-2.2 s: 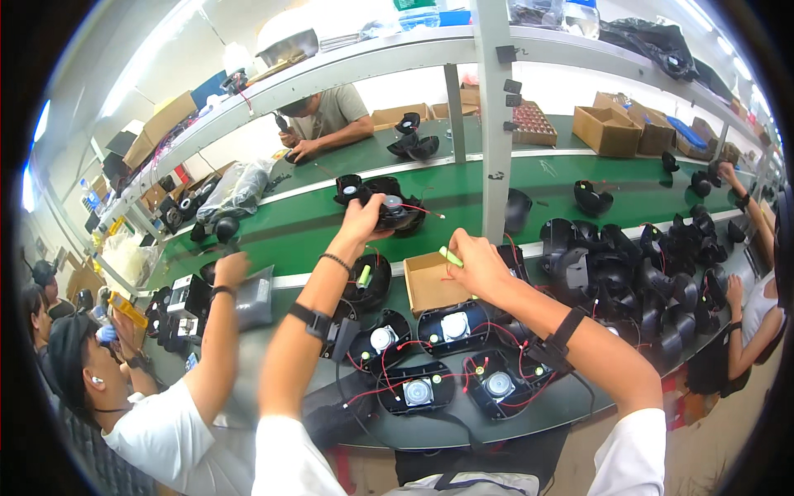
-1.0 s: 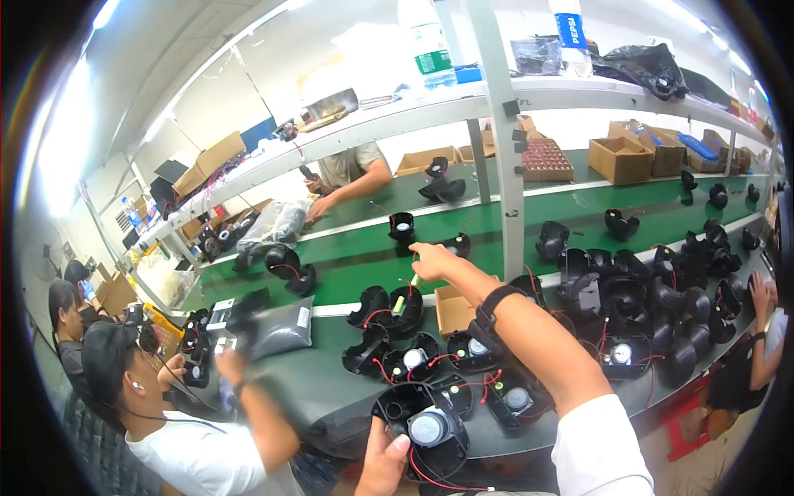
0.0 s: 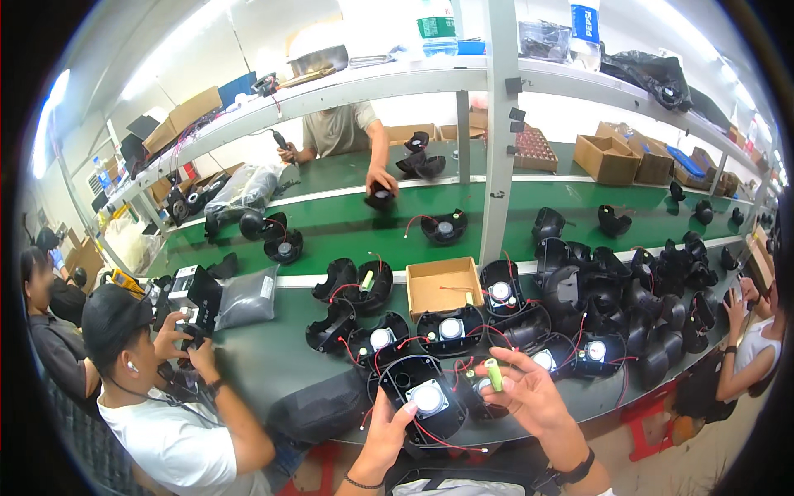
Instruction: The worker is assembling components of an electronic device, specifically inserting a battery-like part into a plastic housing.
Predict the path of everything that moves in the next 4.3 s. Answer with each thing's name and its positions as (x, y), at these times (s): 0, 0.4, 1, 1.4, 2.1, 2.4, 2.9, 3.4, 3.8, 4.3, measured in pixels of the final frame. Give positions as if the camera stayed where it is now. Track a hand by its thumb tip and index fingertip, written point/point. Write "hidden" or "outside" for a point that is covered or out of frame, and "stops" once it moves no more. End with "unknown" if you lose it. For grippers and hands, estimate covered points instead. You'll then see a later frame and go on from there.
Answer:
black plastic speaker housing: (419, 399) (431, 397) (448, 399) (445, 394) (444, 401) (448, 408) (456, 384) (456, 214) (435, 226) (472, 228)
green battery with wires: (494, 374) (503, 395) (475, 394) (460, 405) (451, 415) (454, 420) (433, 383) (398, 198) (415, 210) (432, 222)
left hand: (415, 405)/(400, 371) (425, 403)/(408, 365) (443, 412)/(418, 369) (457, 422)/(419, 377) (465, 426)/(421, 387) (471, 431)/(431, 392) (453, 409)/(416, 360) (404, 208)/(403, 216) (400, 226)/(400, 230) (330, 234)/(319, 236)
right hand: (504, 382)/(495, 357) (498, 403)/(498, 379) (485, 405)/(494, 386) (473, 414)/(483, 399) (456, 430)/(467, 416) (453, 431)/(468, 413) (438, 455)/(465, 405) (538, 422)/(557, 411) (530, 415)/(538, 409) (548, 419)/(551, 414)

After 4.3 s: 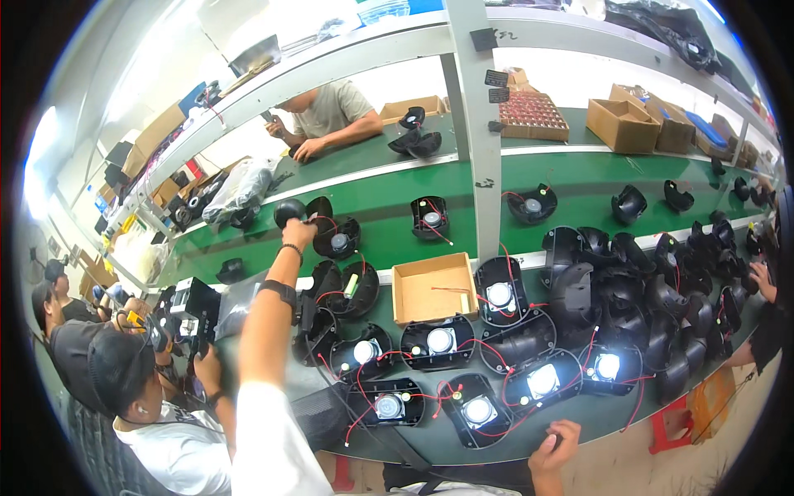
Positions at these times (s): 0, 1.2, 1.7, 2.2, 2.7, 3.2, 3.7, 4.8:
black plastic speaker housing: (336, 237) hidden (402, 426) (446, 418) (437, 408) (438, 404) (438, 410) (444, 408)
green battery with wires: (465, 303) hidden hidden (544, 414) (531, 423) (489, 431) stops
left hand: (312, 228)/(303, 231) (329, 385)/(349, 382) (362, 411)/(392, 398) (430, 427)/(434, 397) (420, 411)/(421, 376) (430, 412)/(411, 373) (433, 419)/(410, 377) (436, 416)/(417, 372)
right hand: (548, 435)/(552, 428) (425, 281)/(427, 271) (460, 327)/(461, 313) (530, 431)/(540, 428) (521, 439)/(537, 401) (491, 449)/(500, 441) (482, 448)/(488, 442) (488, 442)/(491, 440)

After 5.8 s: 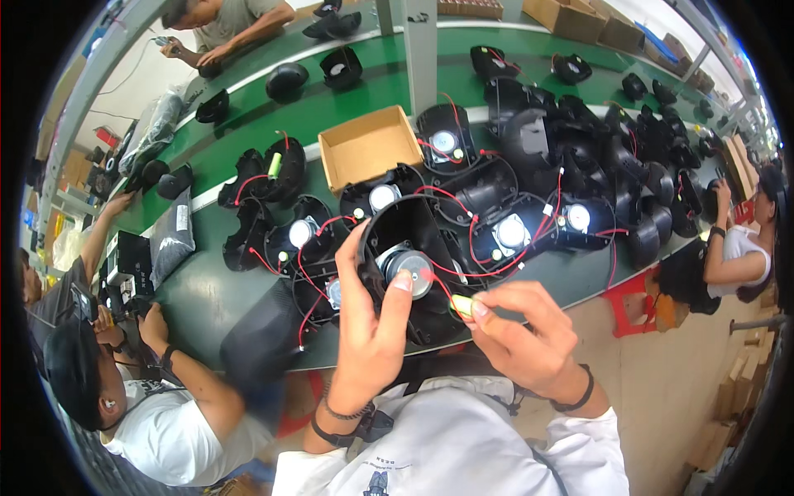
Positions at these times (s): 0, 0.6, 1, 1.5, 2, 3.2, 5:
black plastic speaker housing: (413, 269) (424, 280) (431, 283) (437, 294) (448, 292) (469, 326) (351, 94)
green battery with wires: (464, 305) (458, 317) (460, 320) (470, 335) (477, 334) (458, 365) hidden
left hand: (398, 276)/(369, 225) (408, 272)/(410, 239) (418, 274)/(419, 240) (426, 284)/(422, 244) (429, 293)/(421, 250) (427, 352)/(468, 278) (336, 91)/(333, 94)
right hand: (476, 315)/(479, 307) (465, 325)/(466, 309) (467, 334)/(478, 323) (474, 337)/(486, 332) (483, 339)/(493, 331) (478, 381)/(478, 369) (571, 293)/(567, 285)

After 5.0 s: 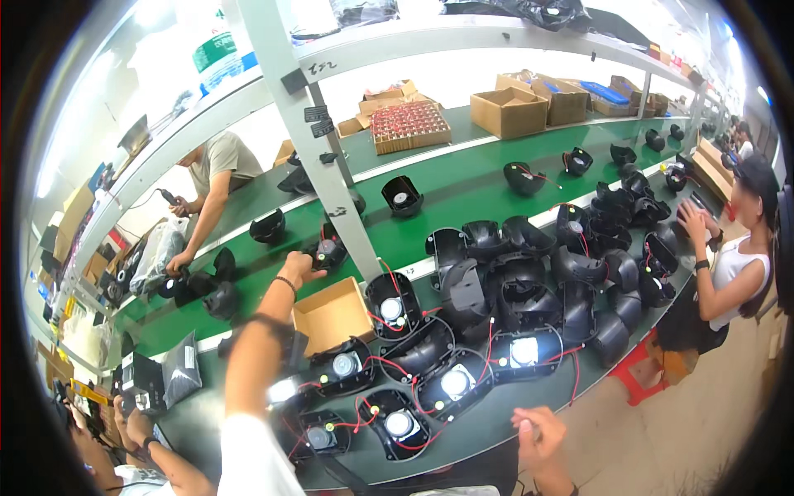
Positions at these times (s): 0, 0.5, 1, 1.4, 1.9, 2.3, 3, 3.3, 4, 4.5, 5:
black plastic speaker housing: (326, 252) (334, 249) (345, 245) (359, 240) stops
black plastic speaker housing: (402, 196) (402, 196) (410, 191) (287, 163) (218, 363) outside (320, 466) (340, 486) outside outside outside
left hand: (313, 250)/(312, 251) (395, 223)/(406, 196) (405, 212)/(393, 201) (295, 181)/(280, 169) (241, 376)/(216, 351) outside (343, 477)/(337, 450) (351, 495)/(351, 468) (265, 472)/(281, 452) outside/(375, 466) outside/(344, 493)
right hand: (523, 418)/(520, 411) (501, 425)/(496, 424) (497, 428)/(495, 426) (495, 418)/(495, 418) (421, 478)/(430, 429) outside/(393, 447) (367, 455)/(365, 412) (344, 353)/(341, 341) (290, 323)/(312, 322) (397, 418)/(400, 402) (310, 335)/(309, 324)

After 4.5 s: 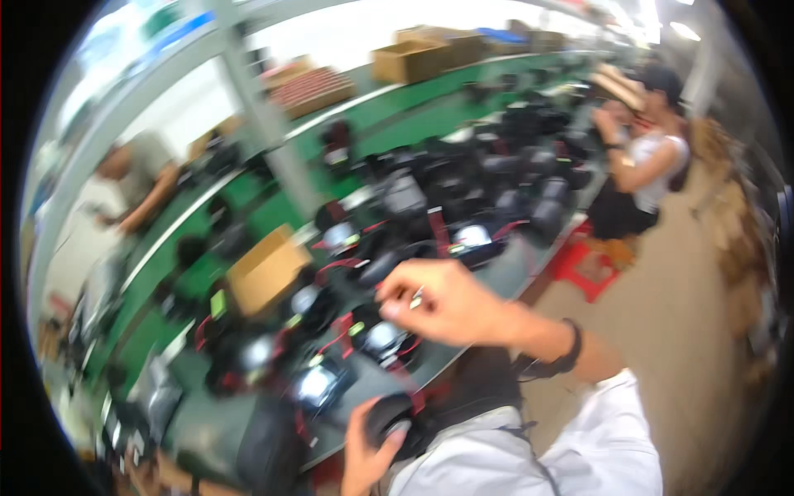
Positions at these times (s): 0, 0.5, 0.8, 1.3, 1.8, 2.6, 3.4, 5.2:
black plastic speaker housing: (397, 425) (394, 465) (382, 457) (363, 439) (376, 420) (397, 387) (378, 401) hidden
small open cardboard tray: (268, 269) (282, 265) (273, 268) (476, 221) (588, 482) hidden hidden hidden
left hand: (404, 430)/(381, 400) (397, 467)/(365, 442) (379, 460)/(348, 438) (350, 440)/(343, 427) (480, 411)/(477, 399) (387, 385)/(373, 375) (376, 416)/(372, 418) (656, 220)/(654, 225)
right hand: (389, 310)/(384, 299) (273, 298)/(268, 290) (269, 306)/(264, 300) (534, 307)/(538, 294) (571, 488)/(578, 483) (585, 382)/(586, 376) (483, 365)/(463, 347) unknown

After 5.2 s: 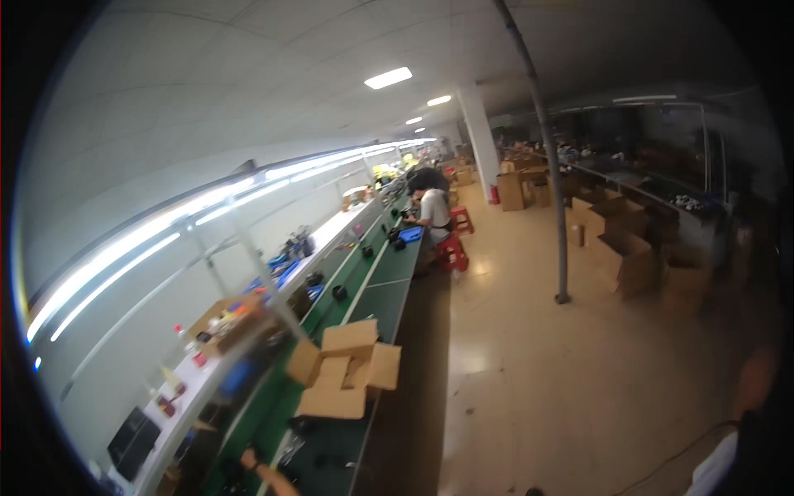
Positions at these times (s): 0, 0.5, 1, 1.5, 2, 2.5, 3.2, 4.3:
small closed cardboard box: hidden (334, 372) (322, 404) (328, 394) (330, 357) (435, 380) outside hidden
left hand: outside (361, 407)/(367, 403) (344, 406)/(334, 409) (334, 410)/(339, 417) (344, 377)/(343, 391) (465, 413)/(460, 427) outside unknown

